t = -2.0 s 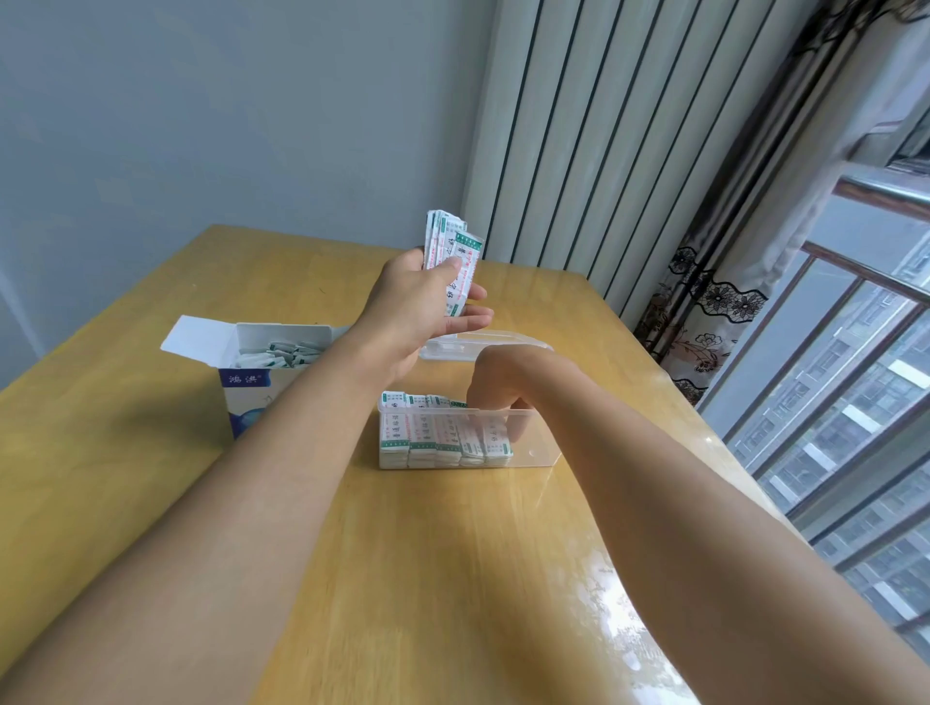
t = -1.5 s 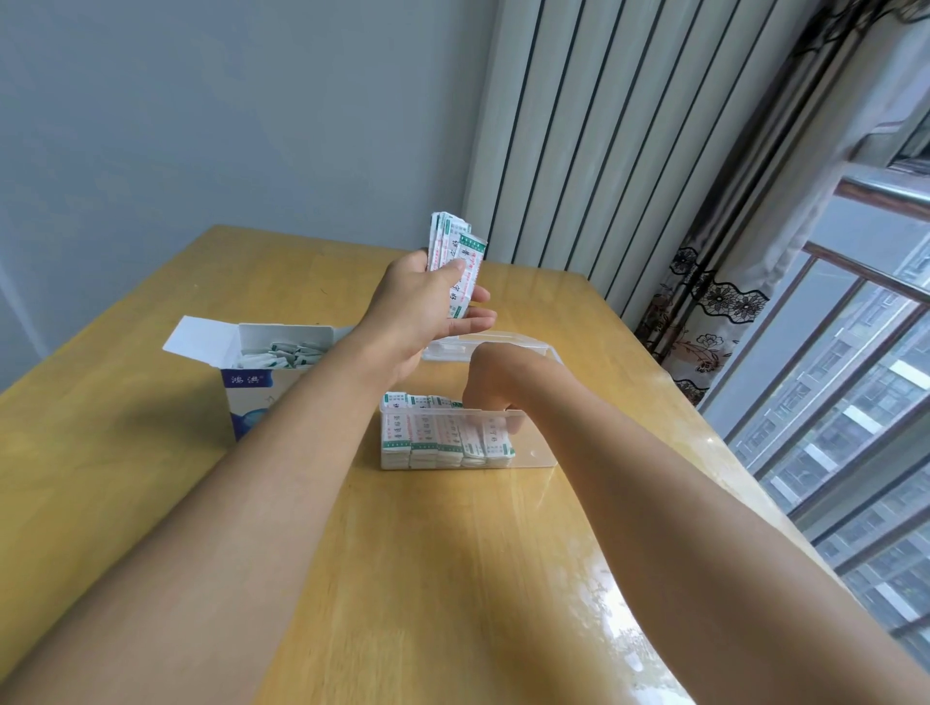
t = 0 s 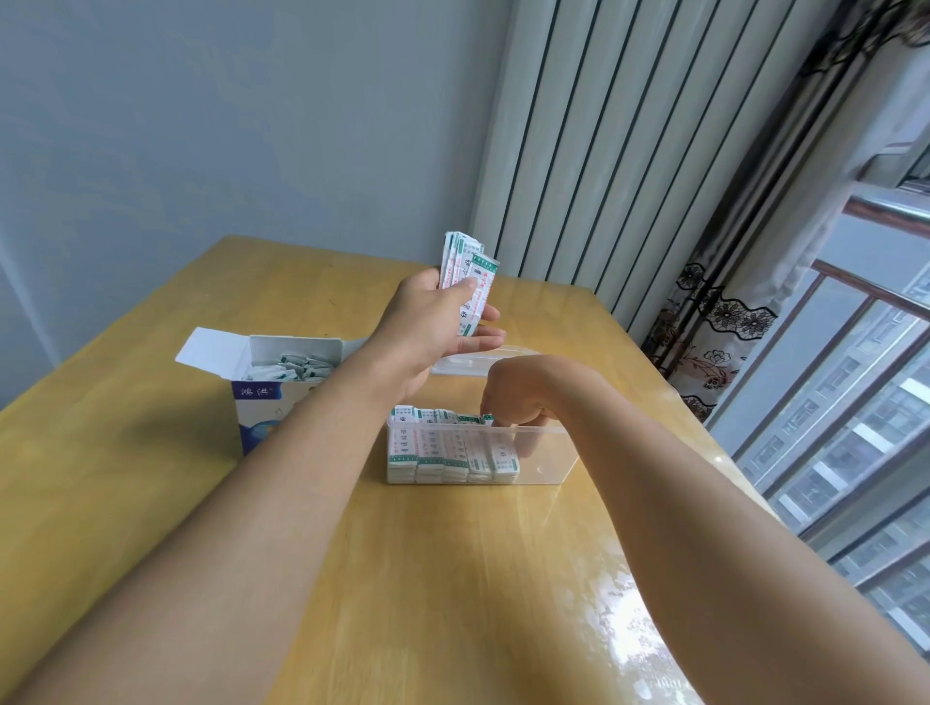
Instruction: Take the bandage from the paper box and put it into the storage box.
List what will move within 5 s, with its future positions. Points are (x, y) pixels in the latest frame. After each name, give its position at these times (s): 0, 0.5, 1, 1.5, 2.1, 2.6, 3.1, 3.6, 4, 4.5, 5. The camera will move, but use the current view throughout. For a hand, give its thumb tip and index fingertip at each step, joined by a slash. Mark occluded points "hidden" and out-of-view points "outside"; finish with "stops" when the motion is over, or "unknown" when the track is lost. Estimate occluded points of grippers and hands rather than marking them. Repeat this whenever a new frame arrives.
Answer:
stack of wrapped bandages: (466, 282) (469, 283) (470, 285) (484, 318) (486, 326) (314, 251) (232, 238) (241, 250) (254, 252) (276, 252) (303, 284)
small stack of wrapped bandages: hidden hidden hidden hidden hidden hidden hidden (305, 371) (286, 311) (304, 285) (327, 301)
left hand: (465, 280)/(476, 283) (467, 281)/(476, 283) (469, 282)/(479, 286) (481, 330)/(501, 322) (482, 328)/(493, 299) (325, 257)/(354, 261) (243, 238)/(270, 245) (249, 242)/(277, 247) (261, 244)/(290, 254) (290, 236)/(322, 259) (356, 298)/(357, 298)
right hand: (504, 409)/(491, 410) (502, 407)/(496, 412) (521, 389)/(525, 407) (503, 290)/(479, 271) (506, 297)/(480, 285) (376, 248)/(360, 234) (306, 366)/(279, 371) (297, 345)/(291, 350) (309, 282)/(323, 291) (332, 241)/(341, 256) (343, 258)/(351, 249)

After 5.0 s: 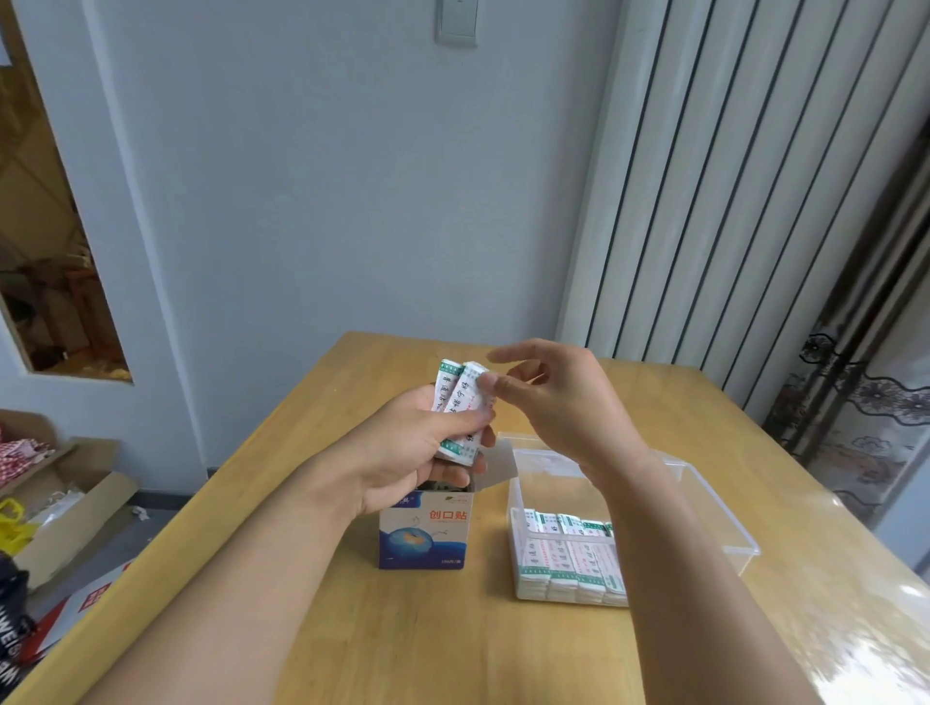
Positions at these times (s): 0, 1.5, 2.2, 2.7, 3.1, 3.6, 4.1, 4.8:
stack of wrapped bandages: (445, 398) (470, 421) (473, 429) (476, 422) (482, 428) (488, 421) (528, 439) (633, 420)
small stack of wrapped bandages: (465, 413) (495, 431) (498, 433) (512, 396) (491, 426) (496, 419) (542, 438) (704, 424)
left hand: (494, 412)/(492, 409) (528, 445)/(527, 441) (539, 455)/(519, 456) (550, 470)/(520, 432) (523, 452)/(529, 446) (514, 436)/(522, 447) (595, 461)/(573, 449) (694, 426)/(685, 427)
right hand: (480, 373)/(486, 363) (501, 408)/(493, 380) (492, 384)/(490, 393) (541, 349)/(540, 355) (470, 376)/(479, 349) (475, 379)/(471, 366) (552, 414)/(548, 397) (715, 397)/(709, 367)

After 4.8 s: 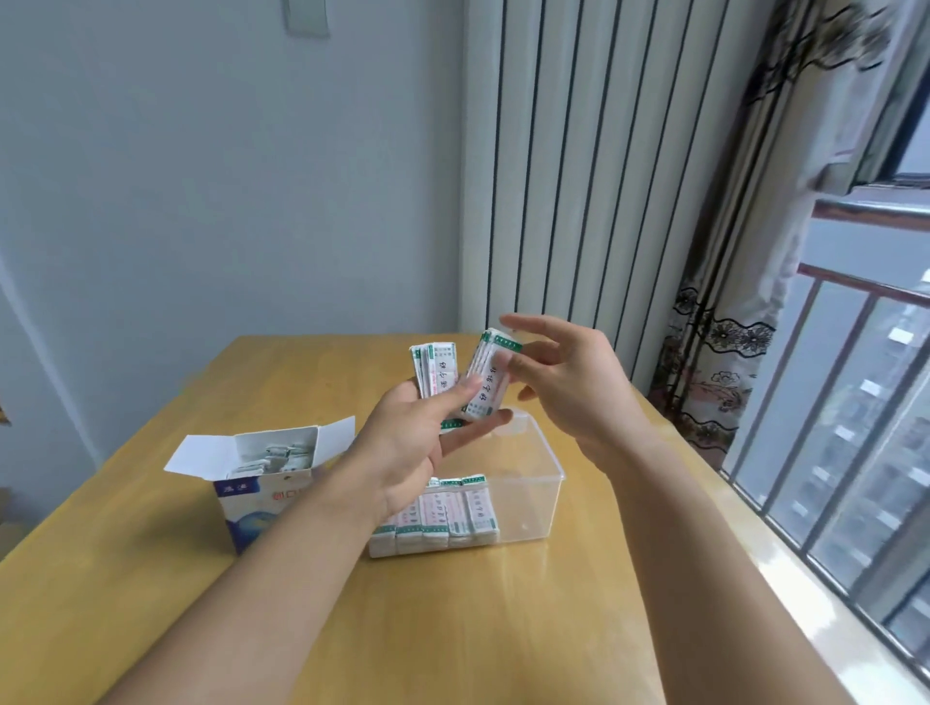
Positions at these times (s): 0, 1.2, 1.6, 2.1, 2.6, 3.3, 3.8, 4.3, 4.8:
stack of wrapped bandages: (436, 381) (420, 372) (407, 361) (399, 352) (402, 352) (407, 364) (424, 380) (438, 389) (443, 393)
small stack of wrapped bandages: (488, 375) (503, 449) (514, 493) (524, 512) (509, 514) stops
left hand: (481, 379)/(487, 381) (431, 363)/(447, 383) (421, 354)/(437, 373) (415, 346)/(434, 363) (417, 346)/(437, 363) (432, 368)/(438, 383) (466, 394)/(453, 410) (466, 400)/(459, 386) (473, 408)/(464, 390)
right hand: (500, 351)/(500, 325) (507, 433)/(478, 431) (511, 475)/(496, 465) (512, 474)/(505, 470) (506, 479)/(514, 485) (500, 374)/(496, 375) (449, 367)/(423, 345) (455, 369)/(429, 361) (463, 375)/(440, 370)

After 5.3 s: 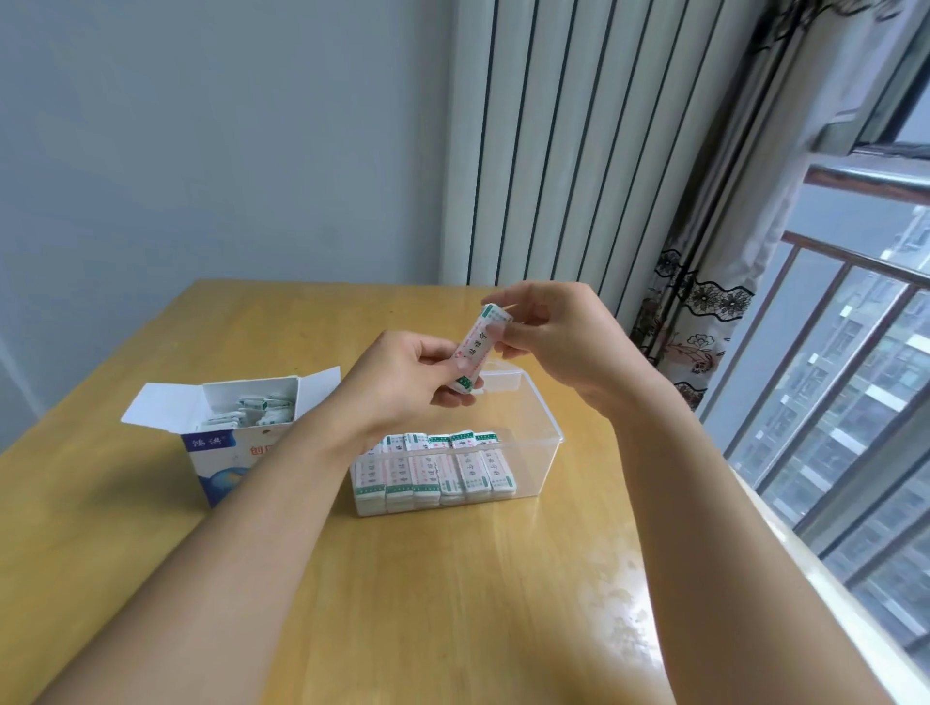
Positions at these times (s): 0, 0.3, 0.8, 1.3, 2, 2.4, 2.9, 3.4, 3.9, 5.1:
stack of wrapped bandages: (477, 347) (493, 350) (513, 430) (518, 458) stops
bunch of wrapped bandages: hidden hidden hidden hidden hidden hidden hidden hidden (237, 391) (420, 360)
left hand: (469, 361)/(481, 361) (495, 384)/(487, 363) (464, 350)/(453, 331) (459, 344)/(448, 325) (435, 327)/(430, 312) (322, 293)/(326, 277) (201, 340)/(211, 331) (181, 349)/(213, 346) (197, 370)/(250, 335) (472, 366)/(459, 349)
right hand: (492, 327)/(484, 310) (510, 329)/(496, 325) (513, 388)/(507, 394) (509, 403)/(503, 386) (501, 417)/(505, 421) (401, 341)/(380, 344) (253, 405)/(231, 390) (227, 406)/(204, 411) (253, 353)/(244, 352) (472, 261)/(477, 250)

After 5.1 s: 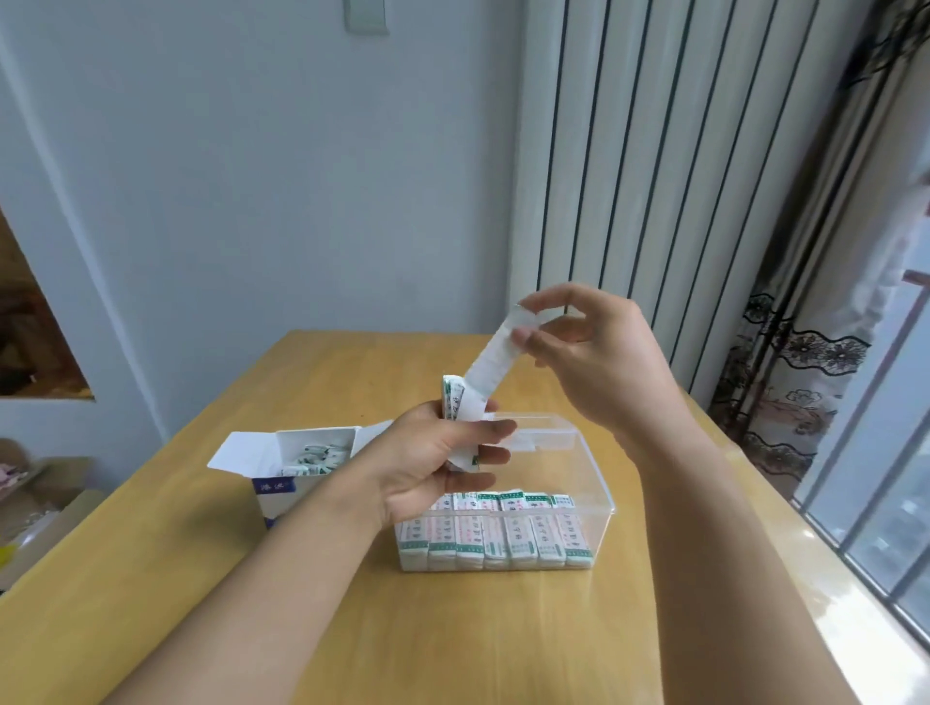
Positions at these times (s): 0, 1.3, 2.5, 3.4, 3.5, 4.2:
bunch of wrapped bandages: (462, 420) (427, 412) (435, 395) (425, 388) stops
left hand: (514, 427)/(503, 408) (426, 343)/(476, 392) (454, 378)/(475, 397) (447, 385)/(459, 380) (448, 385)/(459, 378) (446, 389)/(460, 385)
right hand: (513, 325)/(519, 315) (454, 363)/(466, 360) (472, 373)/(471, 353) (475, 369)/(483, 360) (473, 370)/(481, 359) (474, 378)/(474, 372)

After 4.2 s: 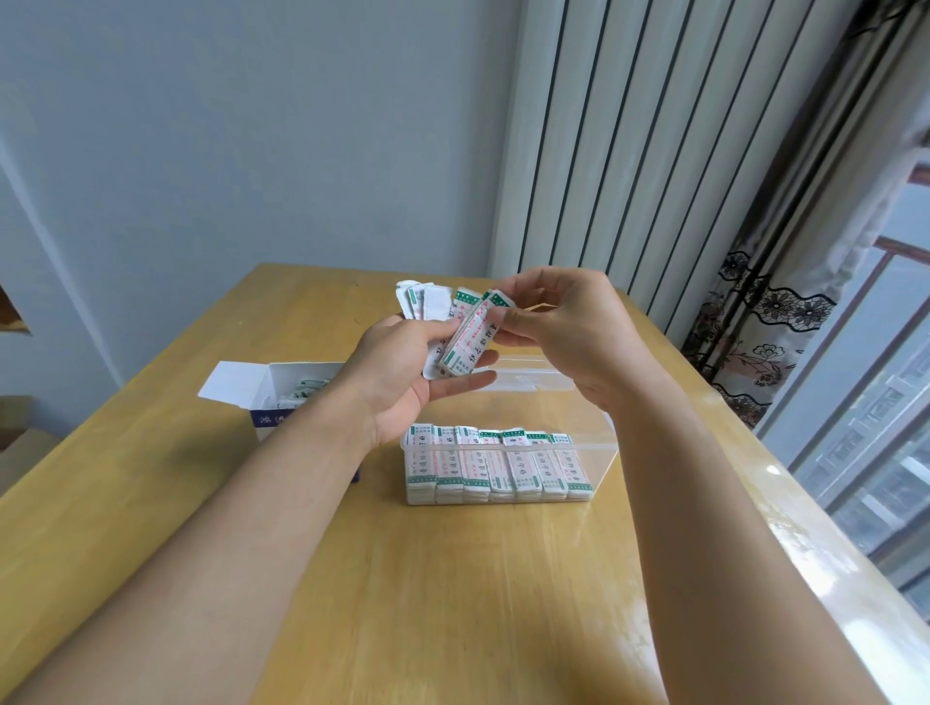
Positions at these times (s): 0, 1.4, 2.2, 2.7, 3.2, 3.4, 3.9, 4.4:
green and white wrapped bandage: (475, 334) (477, 337) (500, 436) (498, 452) (496, 455) (497, 456) (500, 463) (499, 464)
left hand: (461, 323)/(475, 320) (454, 310)/(463, 312) (425, 307)/(437, 299) (430, 310)/(439, 296) (427, 306)/(436, 295) stops
right hand: (492, 312)/(493, 305) (497, 320)/(492, 303) (505, 420)/(489, 407) (498, 424)/(479, 414) (499, 425)/(478, 413) (502, 428)/(482, 416) (501, 425)/(489, 409) (535, 410)/(496, 412)

